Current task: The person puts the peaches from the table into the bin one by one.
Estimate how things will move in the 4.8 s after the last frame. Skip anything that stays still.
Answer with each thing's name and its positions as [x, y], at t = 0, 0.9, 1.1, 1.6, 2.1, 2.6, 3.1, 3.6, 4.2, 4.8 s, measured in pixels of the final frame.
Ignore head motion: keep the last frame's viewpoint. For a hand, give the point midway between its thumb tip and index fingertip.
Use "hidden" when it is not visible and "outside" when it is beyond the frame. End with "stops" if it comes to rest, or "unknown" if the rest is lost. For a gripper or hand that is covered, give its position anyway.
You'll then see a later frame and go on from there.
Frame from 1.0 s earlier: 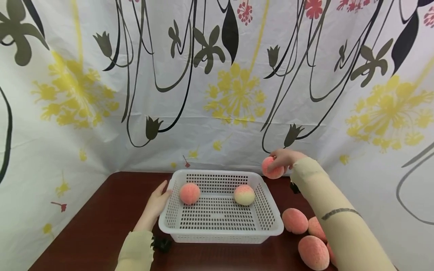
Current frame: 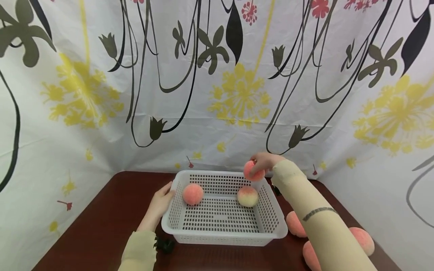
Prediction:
small pink peach: [254, 171] [235, 177] [231, 180] [224, 191] [223, 194] stops
right hand: [253, 166] [233, 173] [230, 176] [224, 189] [224, 194] [223, 197] [226, 196] [226, 191] [270, 173] [327, 196]

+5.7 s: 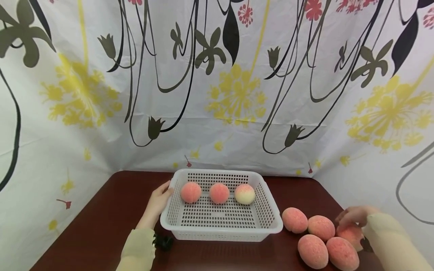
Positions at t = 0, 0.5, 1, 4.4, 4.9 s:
pink and yellow peach: [351, 234] [351, 234] [352, 234] hidden [302, 188]

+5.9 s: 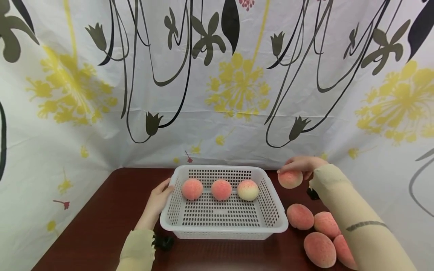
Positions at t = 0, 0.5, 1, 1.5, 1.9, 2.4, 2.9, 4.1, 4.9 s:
pink and yellow peach: [290, 177] [276, 174] [257, 176] [232, 185] [218, 190] [206, 201] [196, 211] [190, 209] [188, 206]
right hand: [284, 173] [270, 171] [252, 174] [228, 183] [214, 189] [203, 199] [193, 207] [193, 208] [192, 204]

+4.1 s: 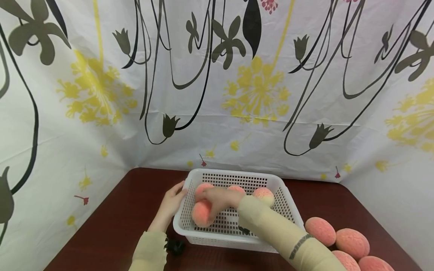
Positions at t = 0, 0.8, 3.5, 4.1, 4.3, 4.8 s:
large pink peach: [320, 231] [320, 231] [317, 219] [319, 214] [319, 210] [319, 194]
right hand: [206, 213] [206, 209] [314, 225] [314, 212] [314, 209] [314, 192]

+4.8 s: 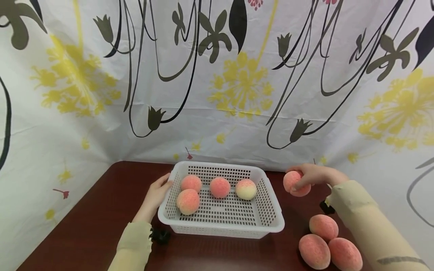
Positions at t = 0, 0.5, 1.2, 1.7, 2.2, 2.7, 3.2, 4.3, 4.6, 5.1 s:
large pink peach: [297, 184] [290, 182] [287, 182] [280, 182] [272, 183] [257, 184] [244, 186] [223, 190] [220, 192] [215, 195]
right hand: [293, 182] [286, 180] [283, 180] [277, 179] [268, 180] [254, 183] [242, 185] [222, 191] [218, 193] [215, 197]

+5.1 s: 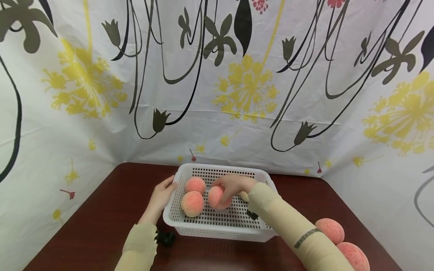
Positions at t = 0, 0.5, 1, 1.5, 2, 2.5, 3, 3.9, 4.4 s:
right hand: [219, 199] [217, 200] [215, 200] [214, 200] [214, 204] [212, 202] [218, 197] [295, 187] [319, 221]

